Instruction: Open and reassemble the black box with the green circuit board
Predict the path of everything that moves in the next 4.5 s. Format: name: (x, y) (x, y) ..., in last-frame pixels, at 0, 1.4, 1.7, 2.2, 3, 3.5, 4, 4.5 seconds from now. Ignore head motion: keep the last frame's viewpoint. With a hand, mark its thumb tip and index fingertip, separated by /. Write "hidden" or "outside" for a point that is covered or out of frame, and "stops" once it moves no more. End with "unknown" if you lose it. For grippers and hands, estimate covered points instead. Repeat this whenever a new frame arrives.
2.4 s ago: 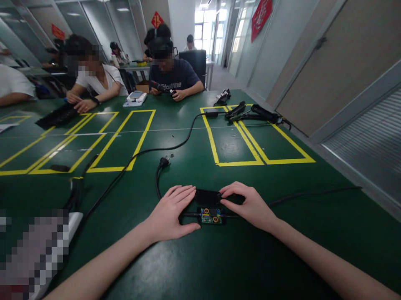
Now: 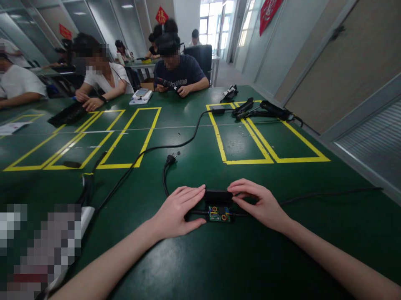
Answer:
black power cord with green circuit board: (219, 214) (218, 218) (217, 218) (217, 211) (217, 211) (216, 212) (214, 206) (217, 207)
black plastic box lid: (218, 197) (218, 214) (217, 214) (217, 208) (217, 208) (216, 211) (214, 205) (217, 205)
black plastic box base: (220, 219) (218, 222) (217, 222) (217, 215) (217, 217) (216, 218) (214, 211) (217, 210)
left hand: (202, 220)/(210, 189) (211, 226)/(211, 209) (213, 223)/(214, 207) (214, 221)/(215, 200) (215, 223)/(214, 195) (217, 225)/(211, 205) (212, 216)/(209, 200) (210, 213)/(207, 208)
right hand: (232, 197)/(226, 195) (227, 224)/(227, 222) (227, 226)/(224, 221) (223, 216)/(214, 205) (223, 217)/(214, 205) (231, 214)/(217, 214) (229, 215)/(220, 214) (227, 212)/(219, 203)

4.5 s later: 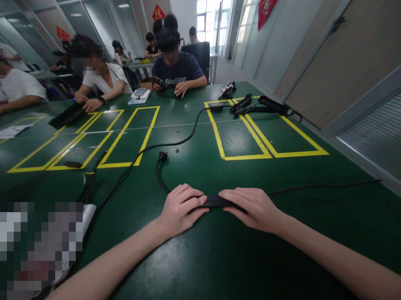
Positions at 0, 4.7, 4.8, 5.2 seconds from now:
black power cord with green circuit board: (216, 202) hidden (260, 158) (225, 210)
black plastic box lid: (216, 200) hidden (263, 155) (220, 198)
black plastic box base: (216, 205) hidden (254, 169) (230, 229)
left hand: (210, 208)/(206, 203) (202, 200)/(207, 195) (201, 200)/(208, 194) (207, 209)/(212, 194)

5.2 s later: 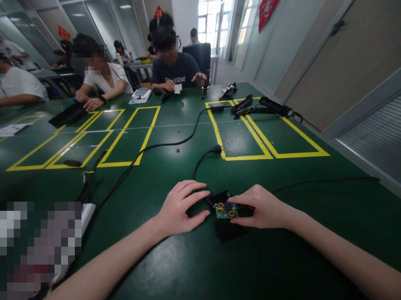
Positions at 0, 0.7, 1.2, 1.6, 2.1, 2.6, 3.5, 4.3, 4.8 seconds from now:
black power cord with green circuit board: (226, 211) (229, 220) (222, 212) (221, 210) (220, 208) (220, 207) (219, 203) stops
black plastic box lid: (221, 198) (223, 204) (211, 196) (211, 193) (211, 192) (216, 188) (217, 189) (216, 187) (215, 183)
black plastic box base: (231, 230) (232, 231) (232, 231) (232, 231) (232, 231) (232, 231) (226, 220) stops
left hand: (207, 210)/(213, 194) (212, 221)/(211, 210) (205, 209)/(202, 208) (202, 208)/(204, 203) (213, 220)/(205, 201) (217, 232)/(211, 193) (213, 219)/(210, 190) (208, 213)/(209, 193) (202, 200)/(205, 188)
right hand: (230, 218)/(228, 212) (234, 228)/(236, 220) (231, 216)/(222, 202) (231, 205)/(225, 205) (230, 203)/(223, 202) (230, 209)/(225, 202) (224, 209)/(224, 197) (227, 210)/(222, 194) (236, 199)/(232, 195)

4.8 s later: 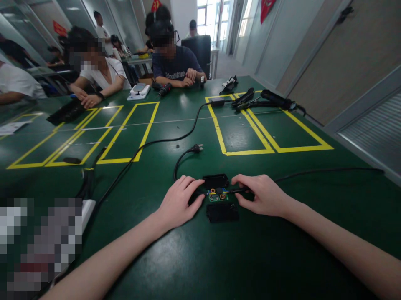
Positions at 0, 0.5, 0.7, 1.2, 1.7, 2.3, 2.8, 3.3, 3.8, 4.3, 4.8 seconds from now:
black power cord with green circuit board: (218, 195) (216, 190) (216, 190) (219, 191) (223, 205) (222, 210) stops
left hand: (202, 195)/(205, 183) (200, 190)/(200, 191) (200, 190)/(199, 191) (200, 192)/(199, 192) (204, 207)/(203, 206) (204, 213)/(204, 215) (204, 213)/(203, 215) (204, 213)/(204, 213) (203, 212)/(205, 213) (204, 214)/(208, 215) (206, 213)/(203, 220)
right hand: (237, 194)/(233, 190) (233, 188)/(234, 192) (233, 188)/(234, 193) (237, 187)/(242, 194) (242, 202)/(250, 208) (242, 209)/(250, 214) (241, 210)/(249, 216) (238, 213)/(249, 218) (240, 213)/(246, 217) (238, 208)/(246, 218) (239, 208)/(246, 217)

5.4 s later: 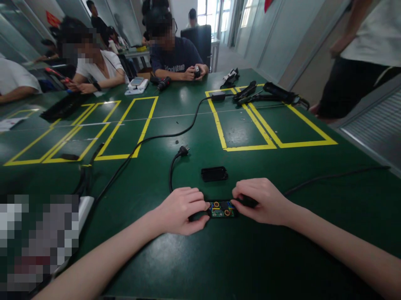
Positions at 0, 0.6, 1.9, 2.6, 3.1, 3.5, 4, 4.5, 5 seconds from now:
black power cord with green circuit board: (222, 209) (223, 209) (221, 200) stops
black plastic box lid: (214, 174) (214, 174) (218, 180) (217, 185) (218, 190) (219, 196) stops
black plastic box base: (223, 213) (223, 213) (221, 205) stops
left hand: (208, 215)/(205, 215) (210, 217)/(205, 215) (207, 208)/(206, 202) (206, 207)/(201, 194) (205, 208)/(208, 181) (206, 209)/(210, 188) (207, 208)/(210, 194) (208, 210)/(209, 194) (211, 208)/(210, 193)
right hand: (234, 201)/(239, 204) (224, 204)/(227, 205) (232, 187)/(227, 184) (228, 190)/(223, 183) (233, 193)/(230, 191) (237, 202)/(235, 206) (238, 207)/(235, 213) (235, 207)/(236, 213) (233, 207)/(237, 211)

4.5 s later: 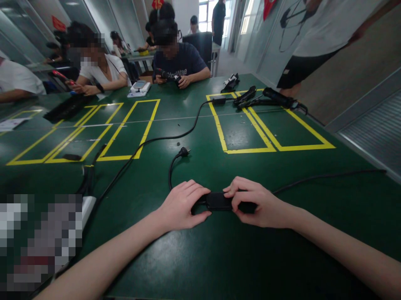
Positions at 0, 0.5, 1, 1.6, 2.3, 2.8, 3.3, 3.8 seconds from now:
left hand: (209, 211)/(210, 196) (212, 210)/(210, 195) (213, 208)/(209, 193) (213, 209)/(212, 195) (216, 216)/(210, 193) (215, 210)/(214, 207) (210, 207)/(208, 197) (211, 207)/(210, 195)
right hand: (235, 208)/(236, 214) (233, 209)/(237, 213) (231, 204)/(220, 196) (231, 206)/(220, 197) (239, 203)/(223, 197) (235, 204)/(222, 203) (231, 206)/(217, 188) (229, 205)/(223, 196)

